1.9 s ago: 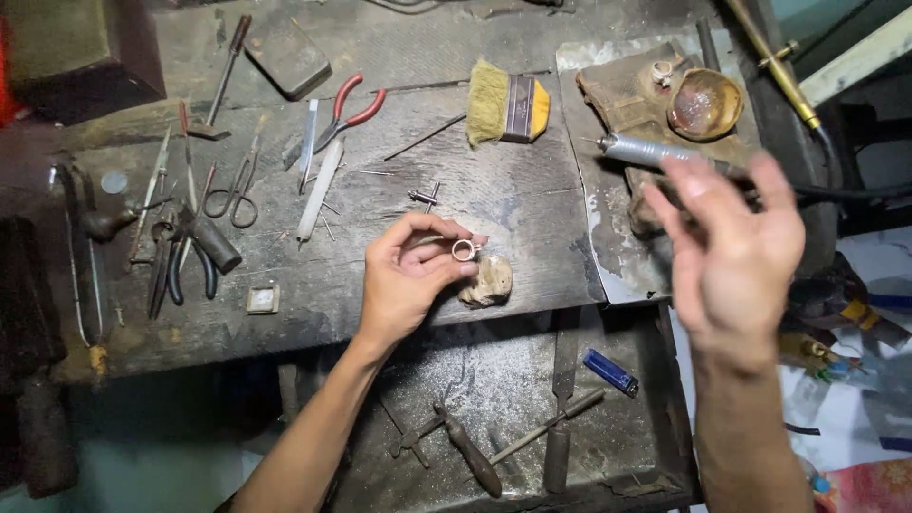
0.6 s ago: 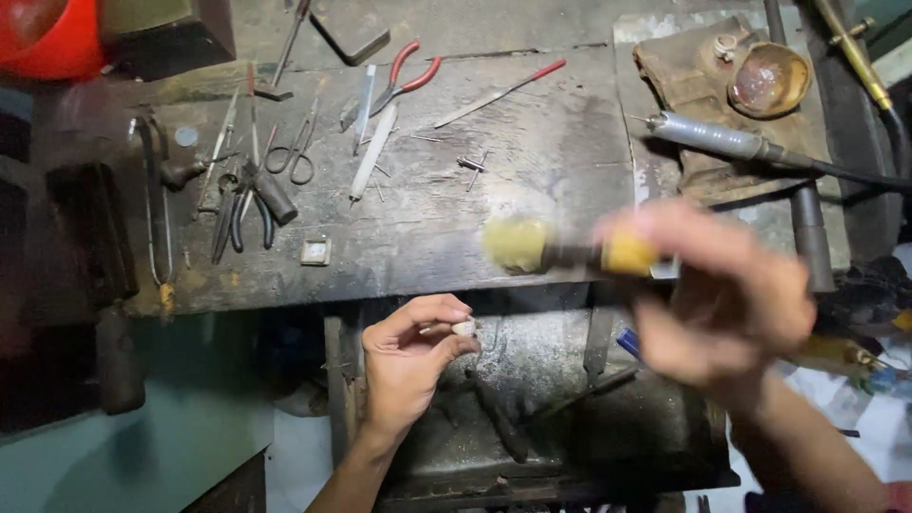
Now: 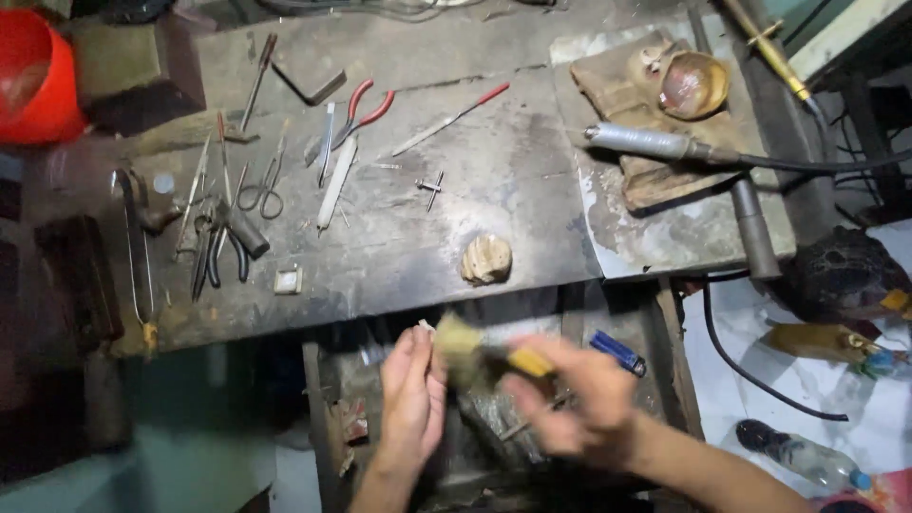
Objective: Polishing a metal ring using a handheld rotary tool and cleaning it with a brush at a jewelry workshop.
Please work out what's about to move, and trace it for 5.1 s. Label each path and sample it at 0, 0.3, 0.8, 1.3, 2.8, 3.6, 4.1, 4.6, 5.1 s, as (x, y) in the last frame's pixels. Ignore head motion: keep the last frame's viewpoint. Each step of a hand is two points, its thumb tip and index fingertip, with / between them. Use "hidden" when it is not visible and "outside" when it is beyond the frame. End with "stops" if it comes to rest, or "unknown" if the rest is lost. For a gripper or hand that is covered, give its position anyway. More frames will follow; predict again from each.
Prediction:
silver ring: (425, 328) (444, 339) (426, 376) (450, 370) (390, 306) (456, 293) (450, 298) (493, 258) (493, 266)
yellow-handled brush: (492, 356) (475, 374) (559, 257) (551, 246) (425, 298) (496, 278) (509, 174) (492, 114) (492, 114)
left hand: (424, 331)/(434, 338) (422, 356)/(462, 338) (446, 389)/(443, 376) (458, 382)/(455, 378) (402, 316)/(396, 309) (464, 306)/(466, 288) (460, 305)/(456, 304) (503, 271)/(485, 266) (501, 278)/(487, 249)
right hand: (513, 384)/(523, 345) (489, 396)/(486, 356) (574, 291)/(547, 269) (617, 272)/(540, 253) (488, 338)/(430, 300) (530, 308)/(532, 271) (509, 171)/(522, 138) (521, 265)/(523, 244) (512, 272)/(510, 256)

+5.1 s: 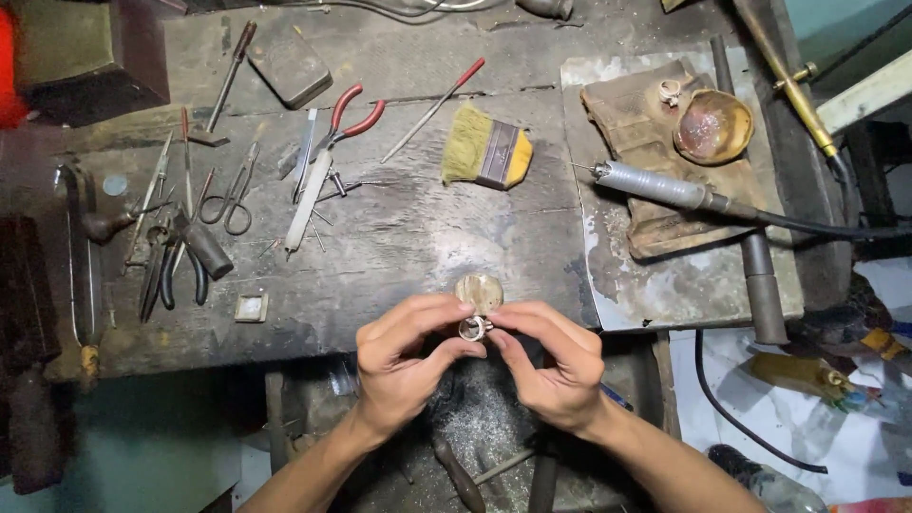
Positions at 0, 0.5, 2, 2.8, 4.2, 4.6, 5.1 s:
silver ring: (473, 328) (472, 332) (475, 323) (479, 322) (464, 291) (470, 258) (471, 276)
silver rotary tool handpiece: (656, 187) (656, 187) (656, 187) (656, 187) (680, 264) (612, 276) (575, 275)
left hand: (482, 344)/(468, 310) (480, 350)/(453, 307) (467, 329)/(447, 293) (477, 338)/(453, 290) (465, 305)/(457, 269) (484, 270)/(473, 249) (461, 286)/(471, 269)
right hand: (495, 334)/(493, 316) (492, 332)/(492, 322) (487, 340)/(492, 332) (496, 343)/(502, 319) (658, 261)/(734, 253) (593, 279)/(631, 259) (541, 277)/(593, 259)

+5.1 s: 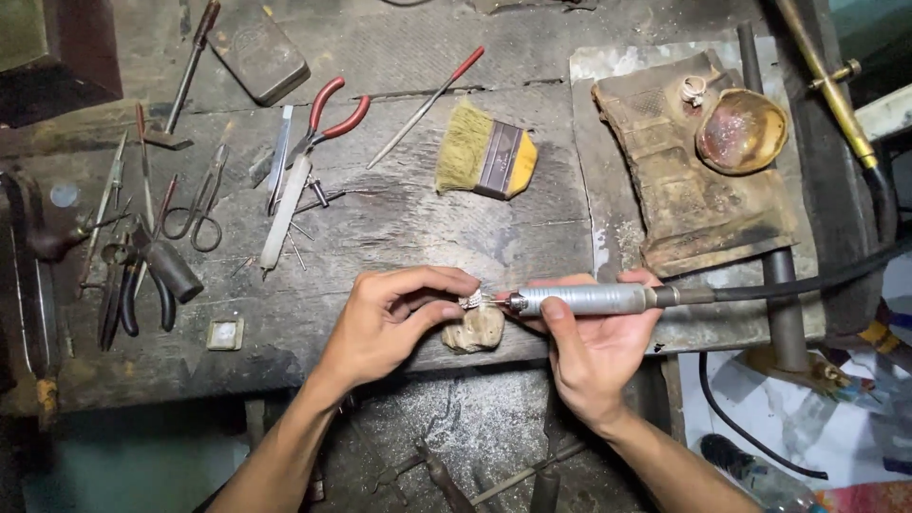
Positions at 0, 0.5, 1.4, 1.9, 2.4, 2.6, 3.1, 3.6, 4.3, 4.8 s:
right hand: (550, 302)/(608, 283) (546, 303)/(604, 284) (536, 297)/(605, 278) (533, 294)/(608, 274) (540, 294)/(609, 277) stops

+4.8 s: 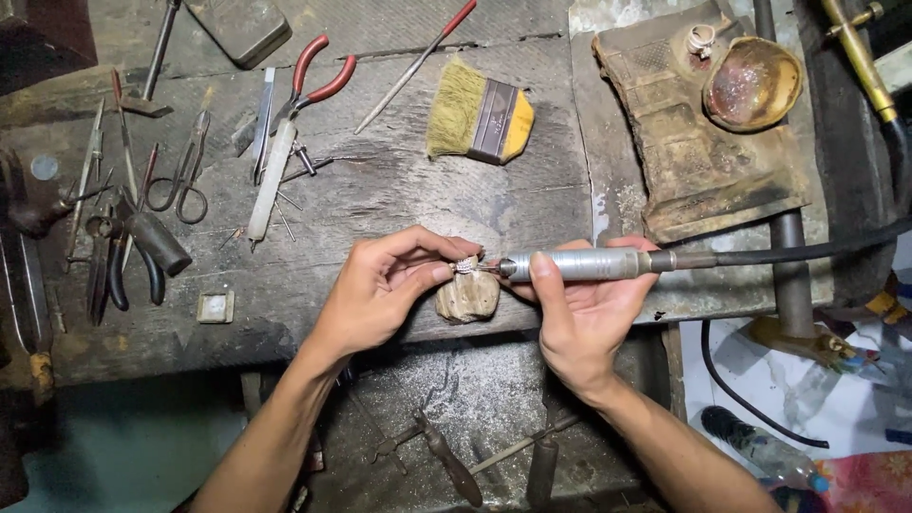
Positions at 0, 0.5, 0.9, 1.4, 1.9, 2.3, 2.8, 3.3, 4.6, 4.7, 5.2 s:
left hand: (452, 270)/(464, 255) (450, 269)/(465, 255) (451, 269)/(465, 255) (455, 270)/(479, 240) (461, 276)/(471, 263) (465, 272)/(469, 265) (467, 271)/(474, 262) (466, 271)/(473, 262) (468, 273)/(471, 268) stops

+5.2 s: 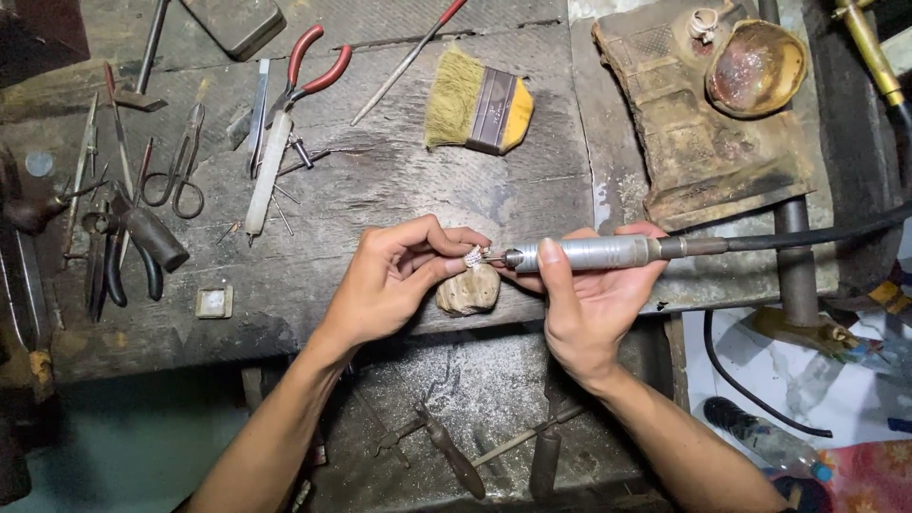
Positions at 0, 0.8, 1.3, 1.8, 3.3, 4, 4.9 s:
left hand: (467, 263)/(467, 258) (465, 264)/(466, 259) (468, 263)/(464, 256) (467, 262)/(463, 254) (468, 264)/(465, 254) (457, 263)/(441, 241) (466, 260)/(463, 235)
right hand: (548, 242)/(616, 229) (541, 241)/(616, 226) (546, 242)/(618, 230) (544, 246)/(621, 234) (555, 240)/(626, 223) (552, 249)/(619, 225) (528, 256)/(611, 238)

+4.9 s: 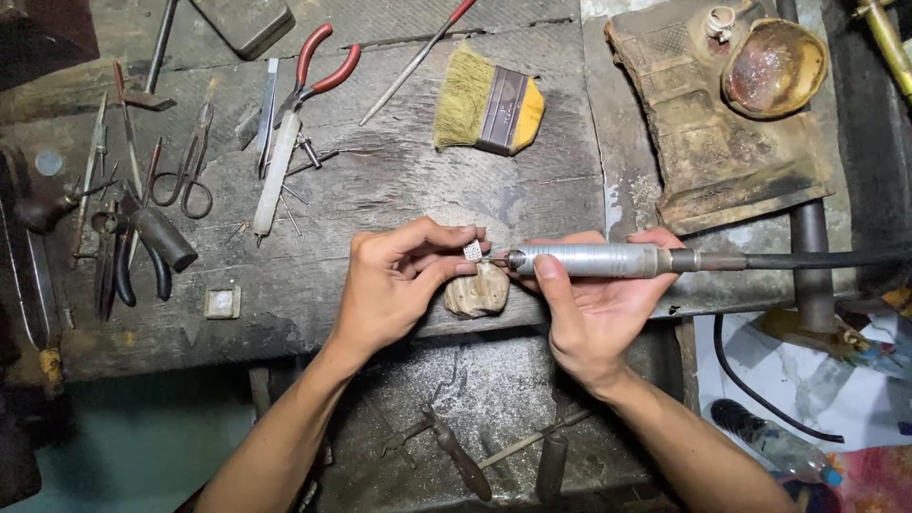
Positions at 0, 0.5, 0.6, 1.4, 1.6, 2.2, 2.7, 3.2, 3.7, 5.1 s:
right hand: (539, 260)/(624, 242) (538, 258)/(626, 247) (534, 260)/(625, 250) (528, 260)/(622, 250) (538, 256)/(631, 251) (532, 253)/(627, 248) (535, 252)/(626, 243) (549, 254)/(626, 234) (545, 254)/(635, 225) (548, 254)/(636, 226)

